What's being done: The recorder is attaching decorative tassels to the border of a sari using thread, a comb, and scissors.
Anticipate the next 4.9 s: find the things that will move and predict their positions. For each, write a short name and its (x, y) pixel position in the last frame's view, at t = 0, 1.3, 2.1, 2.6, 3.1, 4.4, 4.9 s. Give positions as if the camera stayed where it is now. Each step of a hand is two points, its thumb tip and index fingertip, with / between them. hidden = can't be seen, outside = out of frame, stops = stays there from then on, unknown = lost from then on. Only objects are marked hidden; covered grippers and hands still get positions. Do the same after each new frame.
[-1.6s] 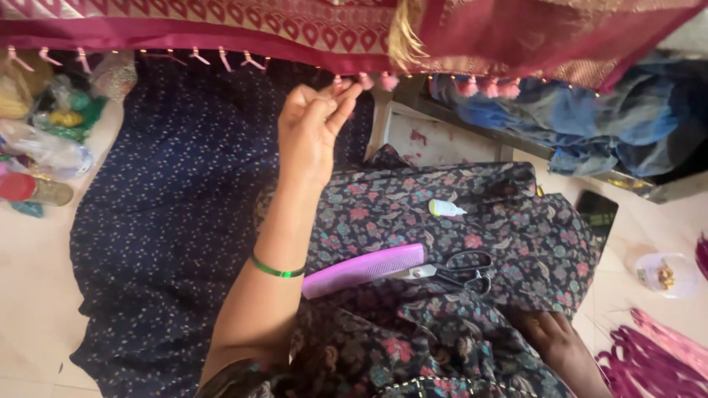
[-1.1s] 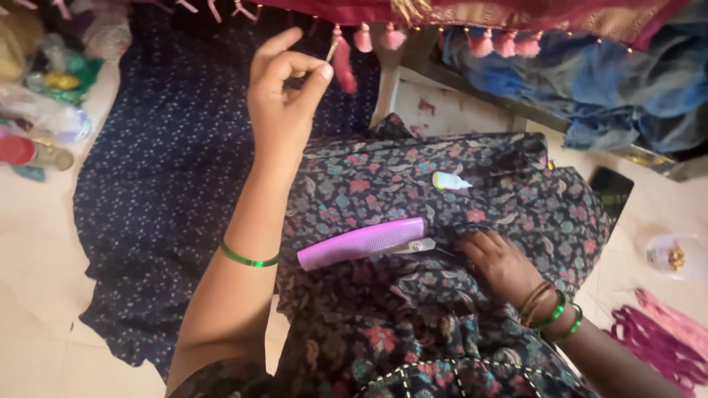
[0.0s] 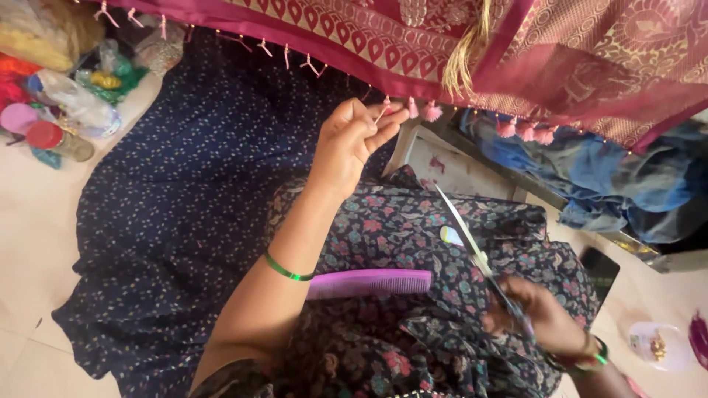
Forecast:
black-handled scissors: (487, 272) (500, 188) (468, 144) (455, 139) (501, 261) hidden (454, 323)
light pink thread bundle with needle: (383, 113) (400, 99) (384, 132) (384, 134) (386, 142) (518, 158) (511, 169)
maroon and gold sari: (442, 53) (442, 53) (442, 53) (442, 53) (442, 53) (442, 53) (478, 61)
left hand: (373, 121)/(368, 126) (404, 85)/(412, 90) (391, 113)/(401, 123) (389, 120)/(397, 120) (381, 133)/(390, 137) (443, 159)/(425, 111) (424, 57)/(420, 93)
right hand: (500, 321)/(492, 303) (515, 242)/(517, 221) (477, 197)/(504, 162) (466, 194)/(496, 167) (516, 290)/(520, 271) (520, 155)/(519, 149) (536, 166)/(536, 159)

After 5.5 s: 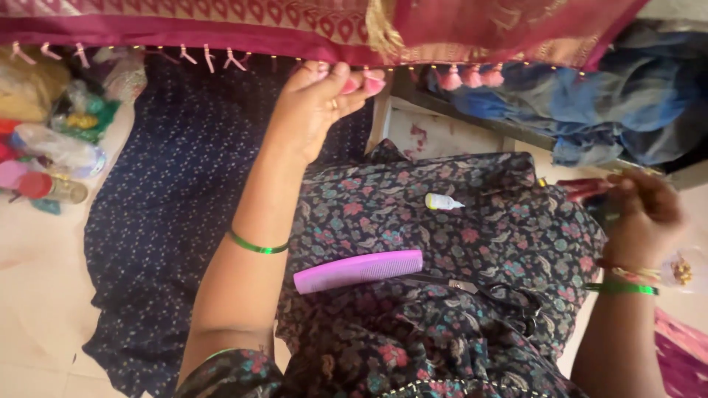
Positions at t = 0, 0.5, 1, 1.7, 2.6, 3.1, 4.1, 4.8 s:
pink plastic comb: (358, 270) (358, 270) (358, 270) (358, 270) (358, 270) (358, 270) (358, 270) (362, 286)
light pink thread bundle with needle: (582, 189) (603, 247) (419, 222) (274, 246) (338, 229) (373, 252) stops
magenta thread bundle with needle: hidden hidden hidden hidden hidden outside (588, 290) (502, 185)
maroon and gold sari: (376, 29) (287, 47) stops
left hand: (341, 65)/(347, 75) (432, 192)/(433, 201) (394, 231)/(385, 229) (268, 258)/(261, 257) (304, 225)/(293, 224) (352, 217)/(354, 179) (588, 289)/(610, 272) (504, 167)/(518, 145)
right hand: (627, 187)/(630, 177) (592, 259)/(592, 241) (448, 226)/(451, 219) (323, 239)/(323, 237) (456, 230)/(454, 225) (676, 347)/(673, 346) (613, 294)/(628, 289) (422, 294)/(413, 274)

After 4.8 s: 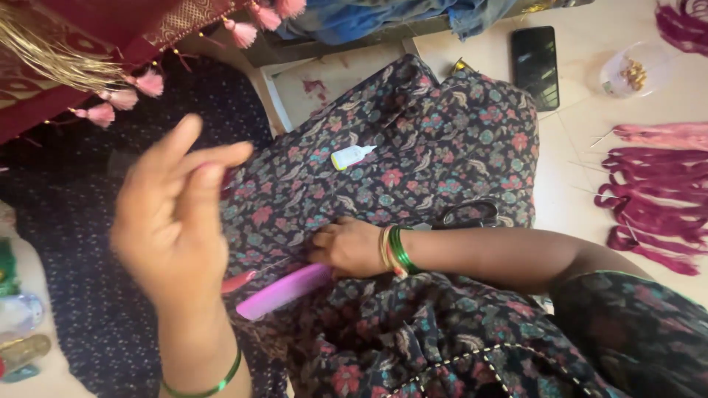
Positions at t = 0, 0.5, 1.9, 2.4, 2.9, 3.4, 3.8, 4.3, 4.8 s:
pink plastic comb: (285, 291) (456, 261) (510, 156) (503, 162) (494, 199) (471, 199) (472, 192) (480, 184) (495, 149)
magenta thread bundle with needle: (221, 177) (543, 81) (470, 179) (464, 176) (474, 178) (462, 177) (459, 177) (456, 177) (305, 181)
left hand: (204, 157)/(191, 124) (612, 62)/(628, 43) (401, 195)/(398, 202) (391, 201)/(389, 207) (402, 207)/(402, 210) (388, 208)/(387, 210) (386, 209)/(384, 212) (379, 210)/(378, 213) (230, 171)/(223, 168)
right hand: (334, 272)/(315, 259) (536, 239)/(533, 226) (564, 192)/(565, 188) (551, 201)/(551, 196) (541, 213)/(542, 204) (519, 216)/(527, 209) (534, 202)/(538, 196) (539, 192)/(545, 186) (550, 179)/(547, 169)

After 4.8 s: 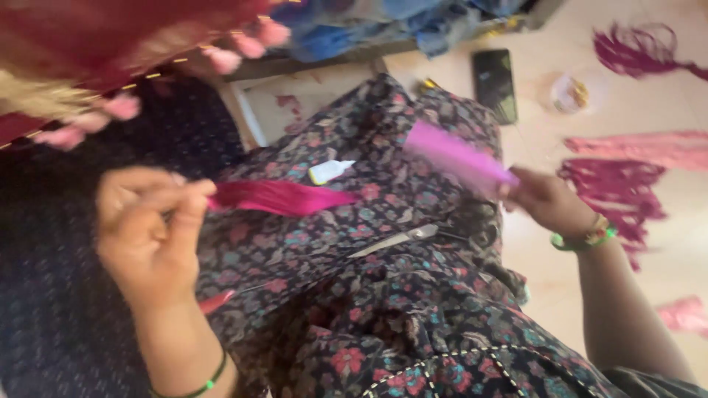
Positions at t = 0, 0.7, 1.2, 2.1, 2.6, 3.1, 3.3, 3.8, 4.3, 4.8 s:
pink plastic comb: (462, 159) (419, 207) stops
magenta thread bundle with needle: (282, 198) (313, 177) (471, 114) (403, 115) (401, 107) hidden hidden hidden hidden (377, 145)
maroon and gold sari: (100, 50) (100, 50) (100, 50) (96, 49) (123, 48) (118, 51) (116, 55) (116, 52) (116, 48) (98, 48)
left hand: (206, 192)/(199, 189) (341, 184)/(338, 174) (326, 121)/(312, 82) (355, 93)/(367, 86) (378, 124)/(385, 113) (371, 125)/(382, 114) (369, 126)/(380, 116) (369, 129)/(380, 125) (374, 119)/(375, 113) (376, 107)/(413, 108)
right hand: (512, 185)/(510, 176) (310, 167)/(303, 158) outside/(597, 5) (418, 89)/(399, 74) (422, 94)/(395, 79) (420, 93)/(390, 78) (419, 90)/(387, 79) (405, 102)/(385, 85) (387, 113)/(387, 112) (427, 97)/(430, 82)

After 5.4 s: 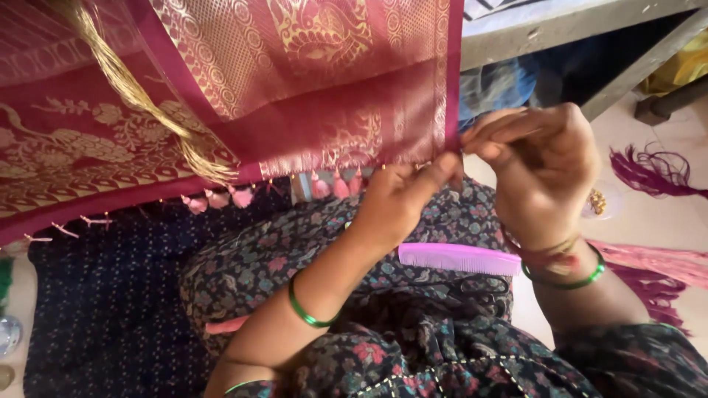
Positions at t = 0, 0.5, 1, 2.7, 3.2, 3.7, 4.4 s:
magenta thread bundle with needle: (440, 172) (441, 152) (464, 173) (565, 226) (565, 190) (541, 215) (424, 199)
maroon and gold sari: (234, 102) (246, 95) (249, 104) (236, 108) (238, 104) (235, 103) (236, 90)
left hand: (446, 165)/(461, 177) (434, 140)/(460, 152) (444, 177)/(436, 194) (446, 168)/(454, 145) (432, 145)/(454, 148) (441, 176)/(448, 157) (419, 161)/(437, 169)
right hand: (486, 137)/(513, 133) (484, 150)/(497, 156) (509, 155)/(540, 151) unknown

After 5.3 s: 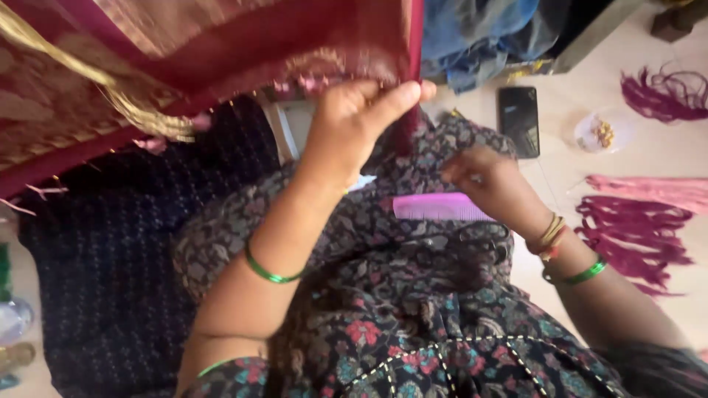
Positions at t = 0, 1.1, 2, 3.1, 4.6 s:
pink plastic comb: (448, 207) (535, 96) (415, 228) stops
magenta thread bundle with needle: (406, 127) (392, 121) (397, 128) (434, 156) (408, 128)
maroon and gold sari: (199, 61) (187, 56) (181, 54) (178, 57) (209, 50)
left hand: (413, 93)/(425, 89) (395, 97)/(414, 108) (399, 114)/(410, 115) (402, 115)/(415, 92) (400, 95)/(416, 93)
right hand: (451, 181)/(446, 167) (468, 114)/(437, 124) (425, 225)/(415, 200) (451, 159)/(431, 174) (438, 210)/(424, 192)

